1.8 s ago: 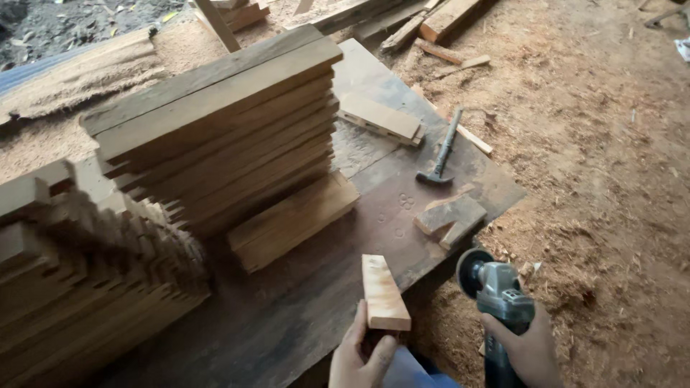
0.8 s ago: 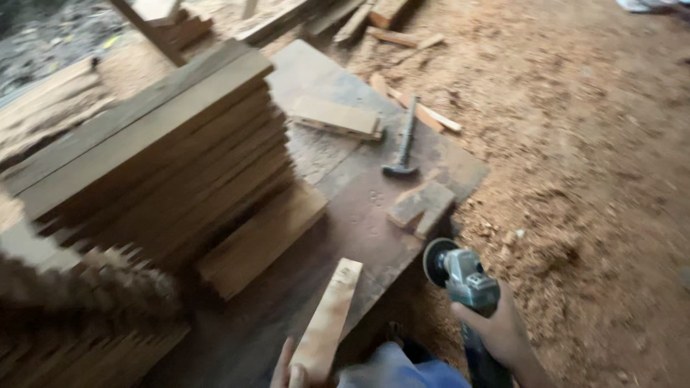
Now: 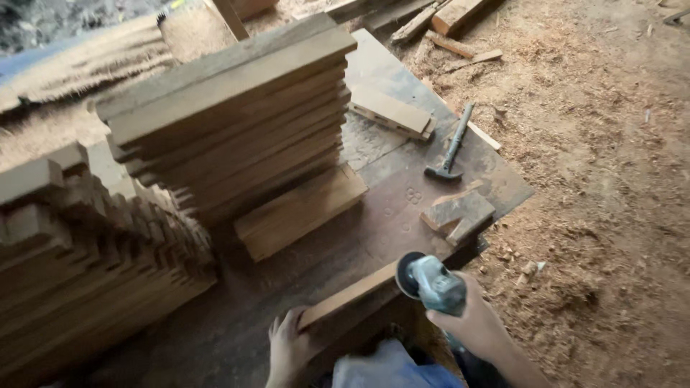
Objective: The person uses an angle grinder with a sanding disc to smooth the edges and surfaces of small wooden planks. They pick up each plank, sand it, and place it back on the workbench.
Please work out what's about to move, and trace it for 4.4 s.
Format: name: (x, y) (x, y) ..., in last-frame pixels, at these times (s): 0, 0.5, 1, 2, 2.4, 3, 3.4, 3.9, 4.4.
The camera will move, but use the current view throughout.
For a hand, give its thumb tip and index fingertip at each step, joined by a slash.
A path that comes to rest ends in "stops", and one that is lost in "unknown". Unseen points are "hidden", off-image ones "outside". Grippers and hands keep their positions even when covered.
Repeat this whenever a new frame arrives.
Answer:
angle grinder: (445, 299) (430, 277) (449, 287) (342, 320) (341, 324) (409, 278) (435, 261) (428, 273) (374, 293)
small wooden plank with tenon ends: (358, 292) (351, 289) (360, 285) (366, 280) (363, 279) (362, 284) (364, 282) (371, 284) (368, 278)
left hand: (311, 326)/(304, 312) (314, 326)/(305, 306) (316, 322)/(307, 307) (313, 331)/(309, 302) (312, 331)/(309, 301) (313, 330)/(314, 301) (316, 328)/(315, 299) (320, 330)/(320, 298) (316, 328)/(313, 300)
right hand: (431, 316)/(457, 273) (415, 294)/(436, 247) (430, 303)/(455, 256) (332, 345)/(345, 288) (333, 349)/(347, 290) (395, 298)/(418, 254) (418, 275)/(445, 237) (414, 290)/(442, 250) (365, 315)/(386, 266)

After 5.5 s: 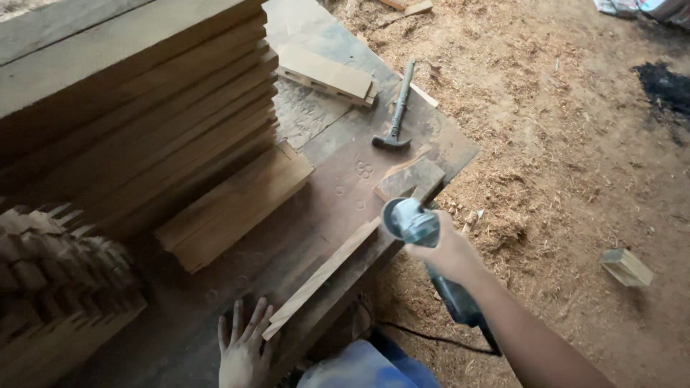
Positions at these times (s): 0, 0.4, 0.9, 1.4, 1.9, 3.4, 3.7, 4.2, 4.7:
angle grinder: (424, 234) (342, 281) (344, 292) (405, 262) (299, 344) (332, 314) (389, 238) (415, 235) (419, 242)
small wooden plank with tenon ends: (327, 272) (307, 282) (314, 286) (322, 278) (324, 278) (294, 318) (310, 299) (269, 311) (278, 319)
left hand: (274, 334)/(269, 306) (268, 333)/(260, 306) (273, 334)/(267, 306) (269, 336)/(266, 307) (269, 342)/(260, 311) (270, 359)/(259, 340) (267, 354)/(256, 340) (250, 327)/(214, 310) (307, 286)/(305, 269)
right hand: (410, 251)/(434, 217) (338, 307)/(351, 253) (339, 316)/(348, 267) (390, 289)/(412, 241) (302, 378)/(300, 302) (338, 347)/(327, 276) (384, 264)/(388, 216) (408, 244)/(408, 216) (414, 260)/(415, 215)

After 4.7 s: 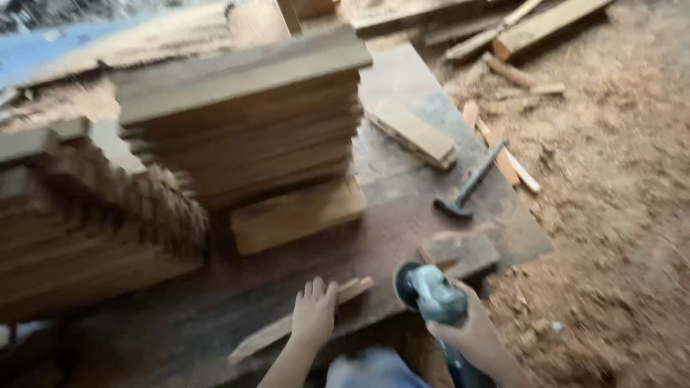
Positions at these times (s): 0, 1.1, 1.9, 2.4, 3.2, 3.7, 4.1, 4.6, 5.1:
angle grinder: (444, 307) (402, 290) (402, 289) (418, 284) (402, 288) (413, 285) (421, 282) (399, 288) (392, 286)
small wooden plank with tenon ends: (293, 322) (305, 320) (305, 321) (307, 319) (303, 320) (305, 318) (303, 315) (292, 310) (293, 307)
left hand: (328, 305)/(332, 288) (342, 302)/(342, 277) (341, 303)/(342, 277) (342, 303)/(342, 276) (340, 302)/(341, 276) (340, 301)/(341, 277) (339, 304)/(341, 275) (346, 305)/(334, 285) (346, 304)/(335, 283)
right hand: (431, 323)/(451, 279) (395, 313)/(406, 259) (396, 311)/(406, 259) (407, 305)/(422, 256) (393, 310)/(407, 260) (403, 307)/(418, 258) (409, 305)/(428, 258) (388, 308)/(407, 257) (382, 306)/(398, 254)

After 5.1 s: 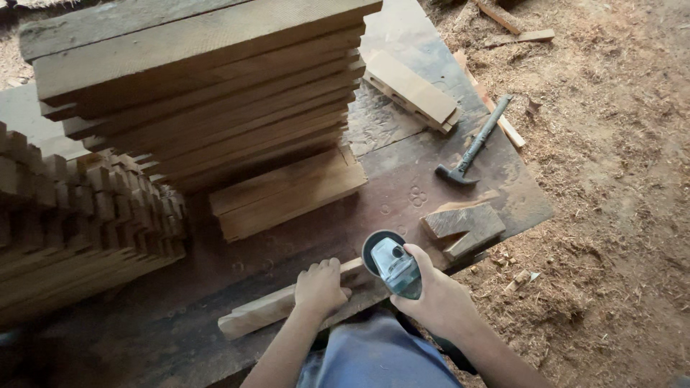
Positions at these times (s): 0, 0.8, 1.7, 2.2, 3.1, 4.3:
angle grinder: (404, 278) (405, 277) (409, 277) (410, 274) (464, 283) (425, 277)
small wooden plank with tenon ends: (291, 301) (292, 301) (295, 302) (295, 301) (275, 253) (296, 295)
left hand: (349, 294)/(335, 272) (350, 294)/(337, 274) (350, 293)/(338, 274) (351, 293)/(338, 274) (283, 252)/(272, 246) (341, 289)/(339, 270)
right hand: (395, 301)/(409, 243) (398, 301)/(412, 243) (399, 300)/(415, 245) (402, 297)/(416, 244) (444, 297)/(476, 252) (412, 298)/(437, 248)

